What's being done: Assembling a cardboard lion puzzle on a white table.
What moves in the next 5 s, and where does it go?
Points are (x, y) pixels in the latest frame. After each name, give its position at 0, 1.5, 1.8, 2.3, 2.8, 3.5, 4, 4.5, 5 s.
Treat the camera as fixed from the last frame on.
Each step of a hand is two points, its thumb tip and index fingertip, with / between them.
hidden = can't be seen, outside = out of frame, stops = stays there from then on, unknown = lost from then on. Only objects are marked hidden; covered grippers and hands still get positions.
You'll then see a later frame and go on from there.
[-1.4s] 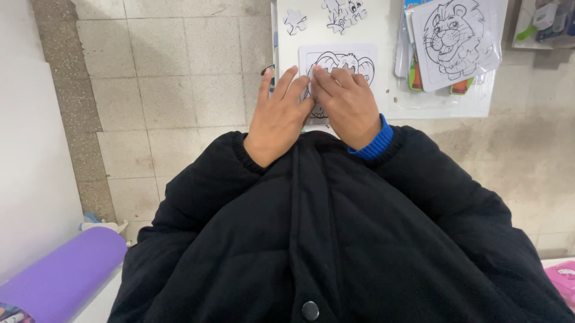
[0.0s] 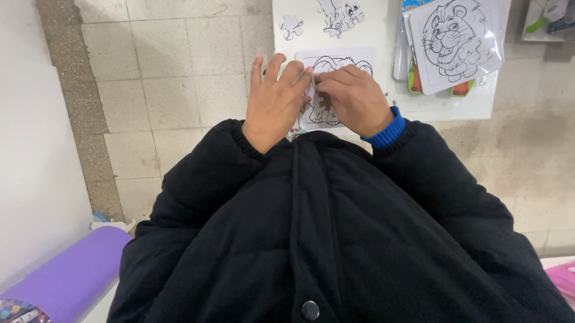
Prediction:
jigsaw piece with cartoon eyes: (354, 13) (354, 13) (354, 13) (354, 13) (354, 13) (356, 8) (362, 17) (360, 24) (361, 23)
left hand: (306, 99)/(308, 70) (317, 110)/(313, 82) (312, 113)/(313, 87) (319, 112)/(314, 85) (322, 114)/(318, 78) (325, 106)/(312, 79) (319, 107)/(319, 76) stops
right hand: (331, 96)/(322, 91) (329, 126)/(324, 109) (326, 122)/(323, 106) (333, 124)/(330, 99) (347, 104)/(354, 74) (349, 20)/outside (354, 30)/(365, 1) (352, 39)/(362, 10) (352, 39)/(359, 14)

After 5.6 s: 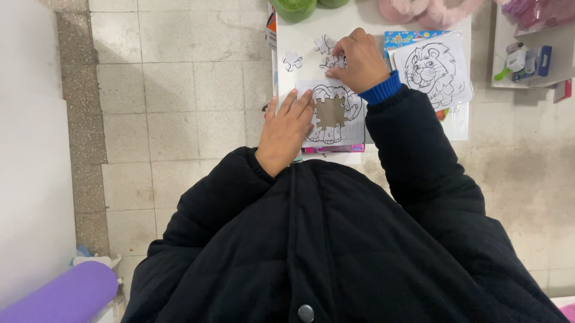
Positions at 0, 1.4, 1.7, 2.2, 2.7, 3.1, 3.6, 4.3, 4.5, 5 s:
white jigsaw piece with sparse lines: (323, 43) (328, 85) (325, 107) (324, 108) (327, 106) (349, 102) (340, 110) (340, 104) (330, 106) (322, 104)
right hand: (330, 73)/(337, 55) (335, 87)/(338, 82) (332, 102)/(331, 99) (328, 102)/(330, 98) (337, 103)/(330, 97) (355, 104)/(349, 91) (345, 113)/(339, 79) (345, 111)/(336, 99) (335, 110)/(333, 99) (327, 106)/(329, 96)

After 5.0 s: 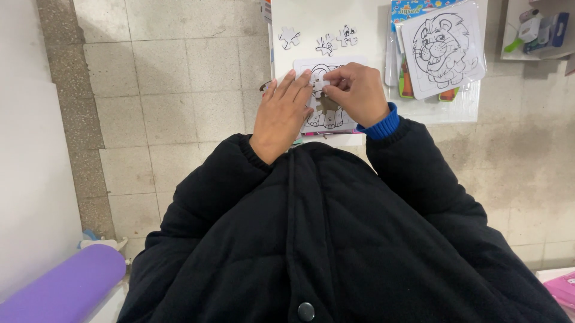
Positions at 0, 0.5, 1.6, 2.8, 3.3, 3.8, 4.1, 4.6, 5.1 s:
left hand: (309, 112)/(308, 89) (309, 113)/(309, 89) (308, 109)/(314, 83) (294, 94)/(310, 79) (296, 100)/(302, 90) (296, 106)/(304, 91) (303, 107)/(307, 92) (304, 106)/(309, 85) (299, 108)/(312, 85)
right hand: (326, 89)/(328, 77) (333, 86)/(327, 74) (326, 85)/(325, 74) (353, 98)/(338, 84) (344, 107)/(325, 86) (333, 108)/(318, 90) (330, 109)/(317, 92) (348, 47)/(351, 21) (340, 45)/(343, 10)

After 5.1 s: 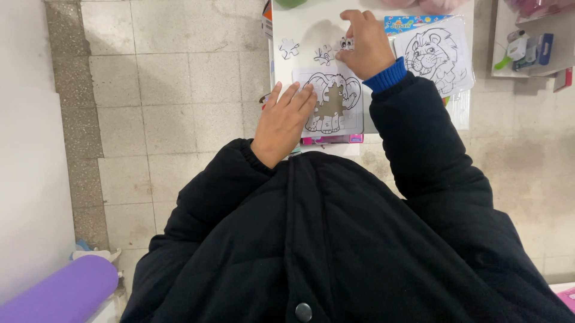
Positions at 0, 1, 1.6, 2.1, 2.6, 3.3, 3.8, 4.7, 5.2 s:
jigsaw piece with cartoon eyes: (346, 45) (345, 46) (343, 54) (334, 96) (333, 99) (335, 97) stops
left hand: (300, 114)/(313, 92) (302, 116)/(314, 98) (319, 127)/(319, 96) (324, 125)/(318, 97) (321, 123)/(321, 94) (320, 121)/(321, 96) (315, 118)/(322, 96) (315, 115)/(320, 91) (299, 108)/(303, 85)
right hand: (340, 56)/(342, 23) (340, 58)/(342, 16) (339, 62)/(334, 33) (334, 96)/(332, 83) (338, 111)/(333, 94) (341, 108)/(333, 100) (344, 120)/(334, 99) (353, 97)/(341, 90) (323, 65)/(321, 42)

